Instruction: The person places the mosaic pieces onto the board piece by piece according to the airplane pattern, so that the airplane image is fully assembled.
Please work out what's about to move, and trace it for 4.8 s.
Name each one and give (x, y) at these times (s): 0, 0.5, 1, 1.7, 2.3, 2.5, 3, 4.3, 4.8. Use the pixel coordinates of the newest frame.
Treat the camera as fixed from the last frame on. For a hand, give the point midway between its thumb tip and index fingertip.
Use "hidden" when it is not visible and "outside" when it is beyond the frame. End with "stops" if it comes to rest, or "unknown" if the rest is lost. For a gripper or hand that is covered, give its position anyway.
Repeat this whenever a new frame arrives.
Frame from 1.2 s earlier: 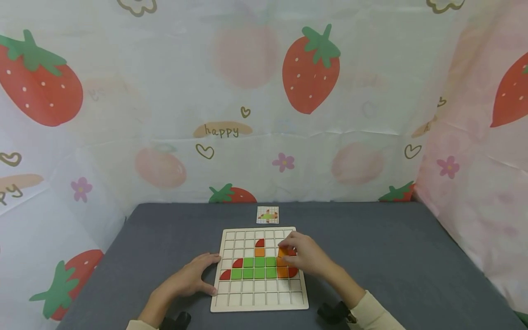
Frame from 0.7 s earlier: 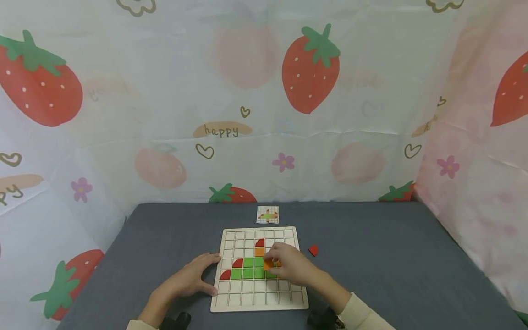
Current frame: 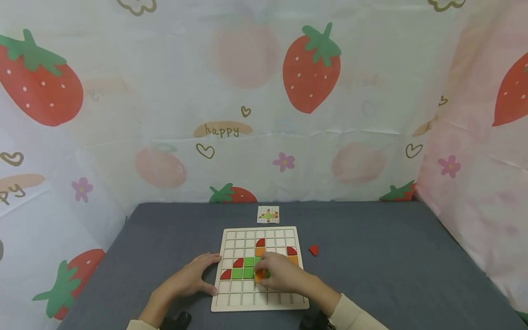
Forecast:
right hand: (255, 272) (253, 277) (254, 278) (254, 278) (265, 254) (273, 246) (292, 237) (305, 244) (305, 246)

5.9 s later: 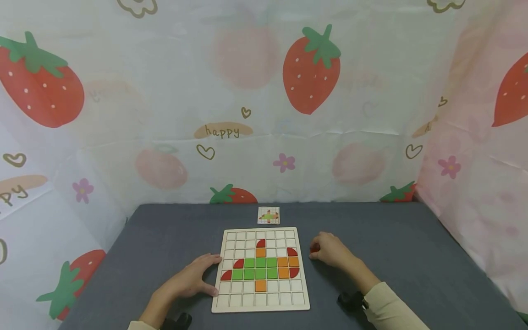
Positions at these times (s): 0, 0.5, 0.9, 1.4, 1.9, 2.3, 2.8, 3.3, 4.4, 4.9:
red quarter-circle tile: (315, 247) (315, 249) (315, 251) (303, 260) (298, 262) (295, 264) (290, 268) (277, 276) (264, 287) (263, 293)
right hand: (305, 248) (304, 249) (303, 251) (292, 257) (288, 260) (285, 261) (279, 265) (268, 274) (256, 285) (256, 291)

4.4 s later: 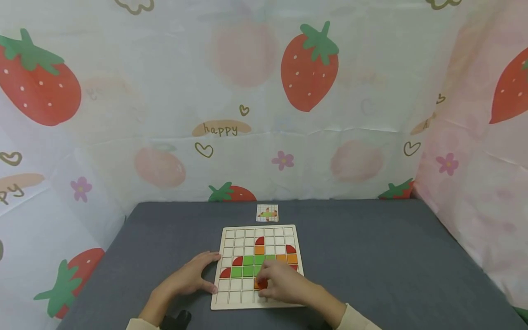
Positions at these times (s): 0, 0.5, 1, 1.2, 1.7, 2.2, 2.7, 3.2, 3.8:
red quarter-circle tile: (263, 284) (262, 291) (261, 293) stops
right hand: (255, 283) (255, 289) (254, 291) (255, 290) (257, 289) (258, 288) (259, 287) (260, 279) (264, 263)

